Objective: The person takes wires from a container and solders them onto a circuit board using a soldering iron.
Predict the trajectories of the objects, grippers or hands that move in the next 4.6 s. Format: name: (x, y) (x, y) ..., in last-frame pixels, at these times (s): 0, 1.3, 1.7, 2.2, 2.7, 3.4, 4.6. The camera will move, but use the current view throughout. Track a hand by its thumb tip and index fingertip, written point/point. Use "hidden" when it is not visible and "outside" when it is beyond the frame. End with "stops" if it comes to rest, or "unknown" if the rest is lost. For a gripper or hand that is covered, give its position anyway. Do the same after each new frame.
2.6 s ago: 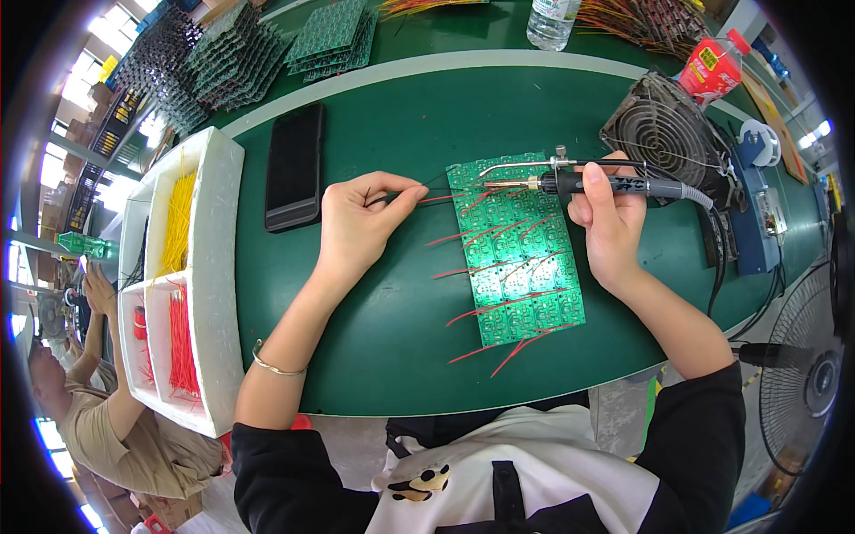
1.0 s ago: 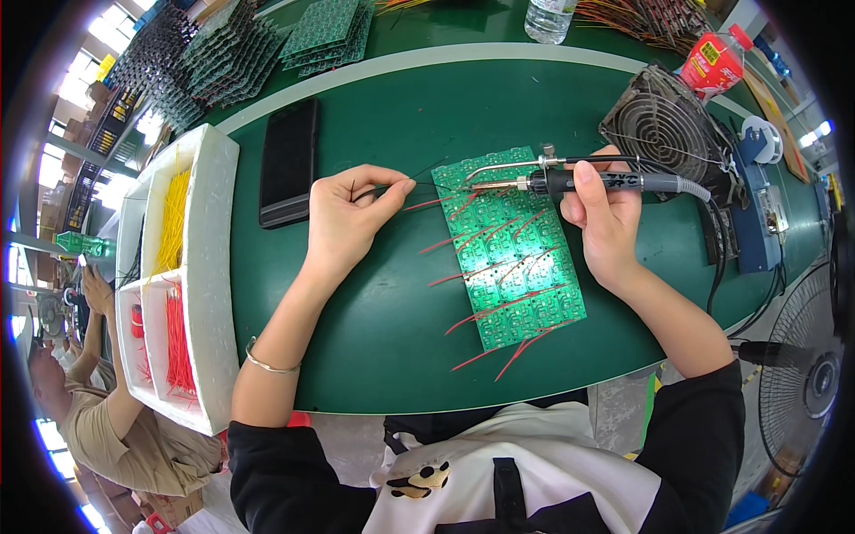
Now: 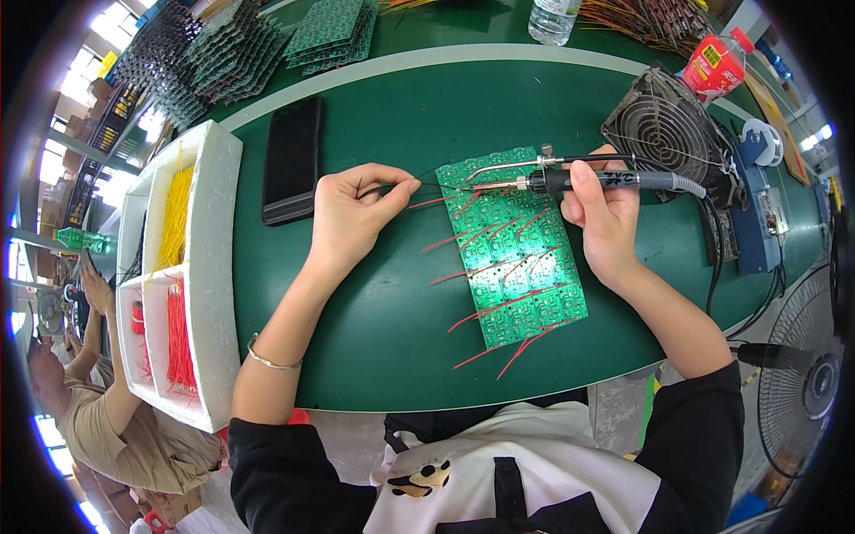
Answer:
soldering iron: (569, 180) (572, 177) (569, 177) (568, 178) (574, 174) (588, 177) (589, 203)
bunch of black wires: (389, 187) (387, 187) (388, 187) (389, 188) (388, 188) hidden (417, 246)
left hand: (407, 188)/(406, 188) (408, 187)/(407, 186) (411, 189)/(408, 189) (410, 189)/(409, 188) (409, 190)/(408, 188) (373, 202)/(370, 221) (434, 241)/(426, 242)
right hand: (577, 166)/(580, 178) (582, 161)/(584, 174) (580, 162)/(579, 174) (578, 161)/(579, 174) (583, 156)/(581, 168) (602, 159)/(591, 172) (603, 185)/(603, 199)

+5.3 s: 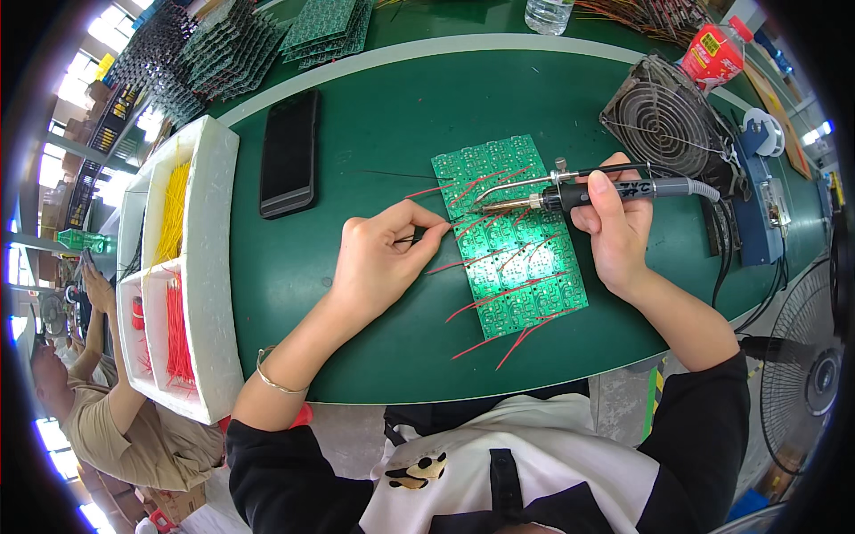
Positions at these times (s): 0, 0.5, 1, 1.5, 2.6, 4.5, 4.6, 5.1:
soldering iron: (583, 194) (580, 193) (581, 197) (587, 189) (601, 173) (587, 194) stops
green circuit board with red wires: (510, 236) (510, 236) (510, 236) (510, 236) (508, 206) (513, 180) stops
left hand: (433, 228)/(431, 228) (435, 232)/(431, 231) (436, 229)/(433, 230) (423, 226)/(411, 212) (419, 222)/(438, 228) (446, 227)/(446, 227) stops
right hand: (596, 174)/(596, 186) (592, 177)/(594, 189) (591, 180)/(596, 194) (603, 168)/(606, 185) (618, 150)/(608, 170) (597, 174)/(601, 189) (598, 177)/(602, 191) (602, 180)/(604, 194)

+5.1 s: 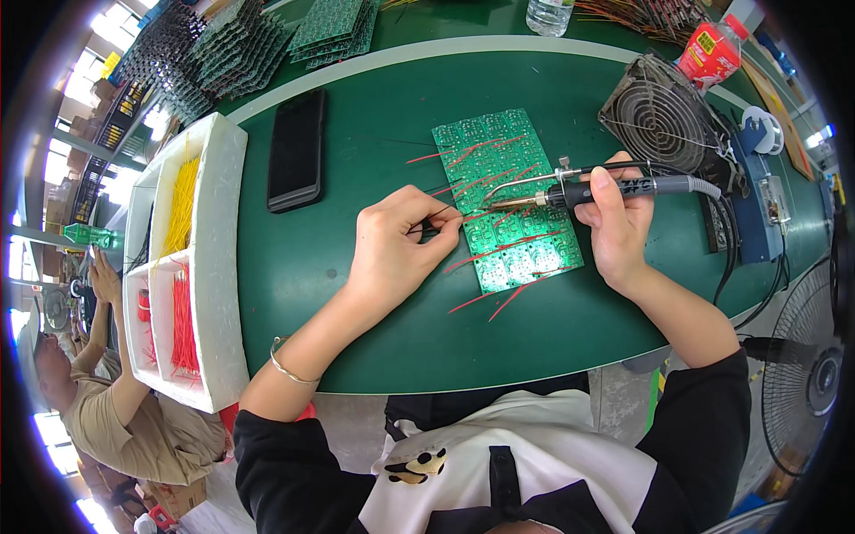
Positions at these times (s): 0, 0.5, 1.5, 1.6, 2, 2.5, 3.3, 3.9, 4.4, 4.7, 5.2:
soldering iron: (585, 192) (600, 178) (617, 180) (615, 179) (604, 190) (599, 190) (596, 189) (600, 191) (636, 179) (621, 173) (625, 174)
bunch of black wires: (427, 228) hidden hidden hidden (444, 225) (448, 224) (454, 230) (464, 225) hidden hidden hidden
left hand: (448, 222)/(448, 220) (388, 203)/(383, 206) (443, 227)/(442, 218) (445, 220)/(444, 213) (452, 223)/(457, 220) (456, 225)/(460, 222) (454, 230)/(460, 224) (464, 227)/(466, 226) (325, 221)/(315, 205) (125, 211)/(126, 210) (150, 222)/(148, 226)
right hand: (597, 174)/(600, 188) (613, 158)/(605, 168) (633, 158)/(624, 172) (631, 159)/(622, 172) (617, 169)/(612, 183) (615, 169)/(611, 185) (610, 169)/(609, 185) (614, 168)/(616, 183) (646, 160)/(630, 172) (636, 149)/(618, 165) (636, 151)/(621, 166)

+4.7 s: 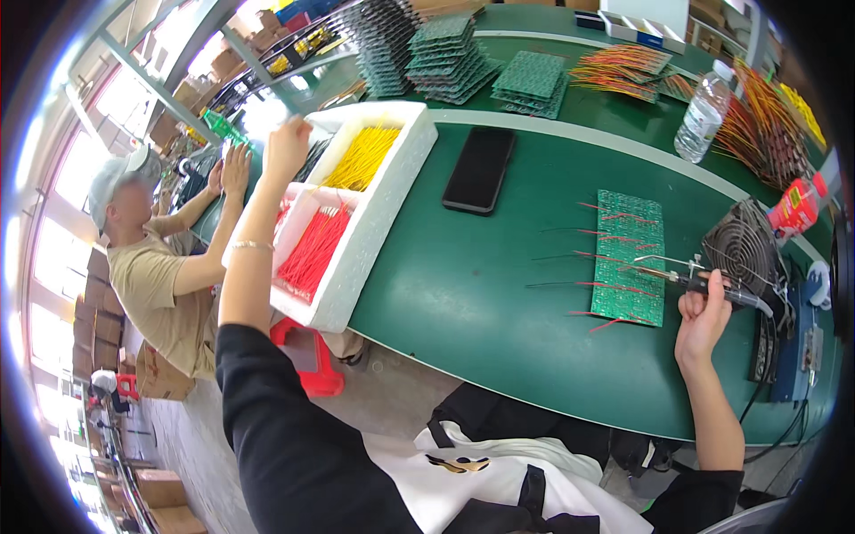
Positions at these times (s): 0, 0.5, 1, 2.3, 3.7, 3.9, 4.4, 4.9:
soldering iron: (703, 287) (705, 289) (700, 289) (695, 316) (680, 325) stops
single black wire: hidden (312, 152) (335, 128) (572, 282) (579, 314) (579, 315) (587, 316) (589, 316)
left hand: (308, 131)/(307, 130) (314, 154)/(309, 156) (327, 126)/(342, 114) (569, 279)/(567, 283) (578, 312)/(582, 309) stops
right hand: (718, 272)/(703, 280) (718, 274)/(704, 282) (717, 277)/(704, 285) (709, 309)/(705, 315) (694, 313)/(692, 325) unknown

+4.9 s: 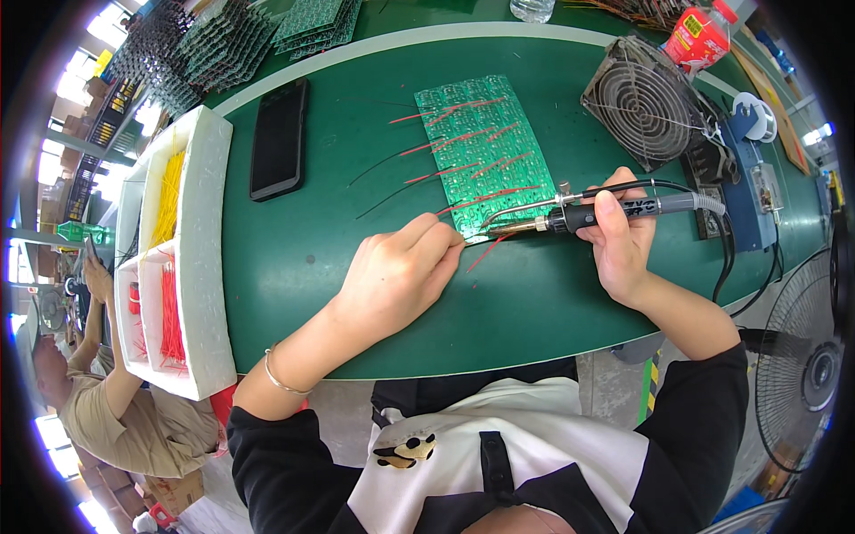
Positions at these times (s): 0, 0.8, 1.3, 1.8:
soldering iron: (588, 215) (600, 201) (627, 182) (625, 165)
green circuit board with red wires: (485, 158) (473, 154) (471, 171) (467, 170)
single black wire: (468, 243) (460, 251) (431, 259) (403, 268)
left hand: (446, 250)/(451, 246) (460, 249)/(457, 242) (432, 269)/(424, 261) (158, 179)/(153, 196)
right hand: (600, 193)/(602, 203) (615, 181)/(612, 194) (638, 160)/(634, 172) (637, 143)/(633, 158)

